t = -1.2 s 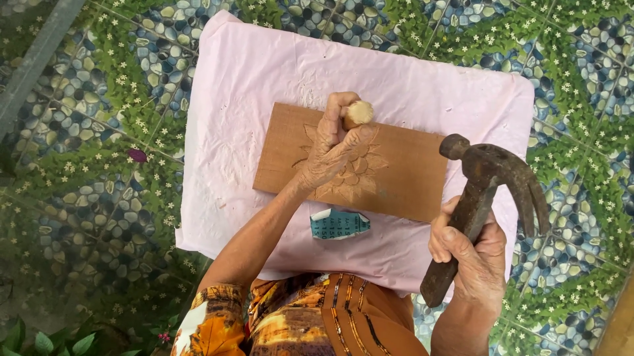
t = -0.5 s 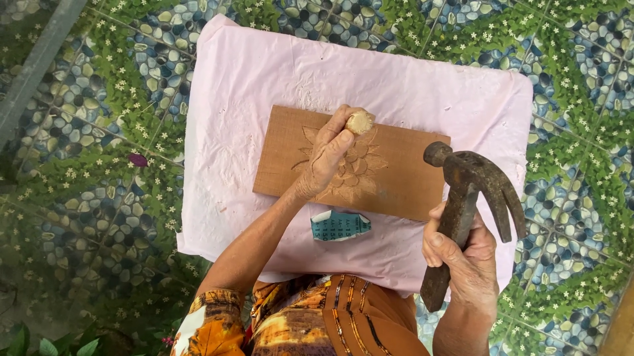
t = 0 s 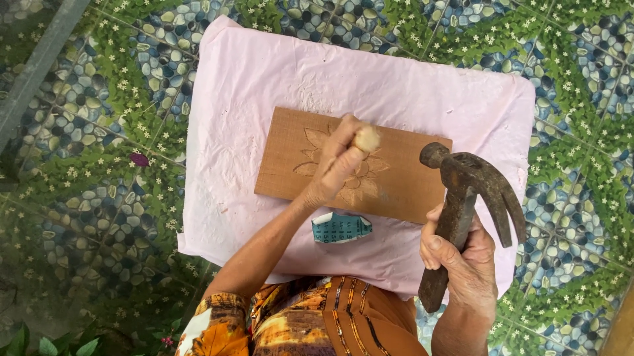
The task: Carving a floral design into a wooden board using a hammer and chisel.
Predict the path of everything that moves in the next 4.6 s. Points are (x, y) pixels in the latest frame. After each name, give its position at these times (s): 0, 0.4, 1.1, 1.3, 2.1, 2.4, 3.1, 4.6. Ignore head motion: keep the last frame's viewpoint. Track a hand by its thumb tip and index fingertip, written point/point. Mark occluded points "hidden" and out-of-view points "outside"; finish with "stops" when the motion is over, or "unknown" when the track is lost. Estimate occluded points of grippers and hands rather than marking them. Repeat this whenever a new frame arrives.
rusty claw hammer: (458, 210) (453, 208) (454, 228) (447, 229) (463, 239) (460, 239) (456, 240) (454, 234)
wooden-handled chisel: (361, 145) (375, 169) (375, 170) (375, 170) (382, 174) stops
left hand: (363, 151)/(375, 139) (402, 174)/(397, 176) (386, 179)/(395, 175) (392, 175)/(395, 175) (409, 187)/(404, 181) (410, 185)/(405, 179) (414, 192)/(412, 178) (414, 191)/(414, 176)
right hand: (428, 236)/(430, 218) (426, 230)/(429, 217) (424, 242)/(426, 234) (417, 243)/(420, 238) (434, 250)/(434, 241) (430, 248)/(430, 244) (433, 249)/(434, 242) (433, 244)/(433, 240)

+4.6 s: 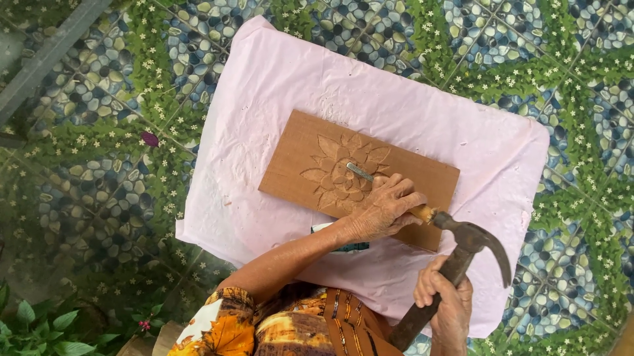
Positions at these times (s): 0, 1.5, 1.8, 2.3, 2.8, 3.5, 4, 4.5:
rusty claw hammer: (455, 267) (445, 260) (441, 258) (463, 256) (444, 259) (439, 263) (440, 264) (447, 270)
wooden-handled chisel: (391, 192) (386, 187) (383, 187) (385, 184) (384, 185) (379, 189) stops
left hand: (421, 217)/(424, 203) (414, 215)/(420, 200) (414, 210)/(420, 198) (415, 209)/(422, 195) (416, 210)/(422, 194) (411, 223)/(414, 204) (406, 224)/(412, 208) (406, 225)/(402, 205)
right hand: (432, 273)/(433, 269) (425, 265)/(425, 261) (422, 266)/(424, 264) (433, 263)/(435, 259) (424, 265)/(425, 260) (418, 270)/(418, 267) (416, 271)/(419, 273) (421, 277)/(421, 277)

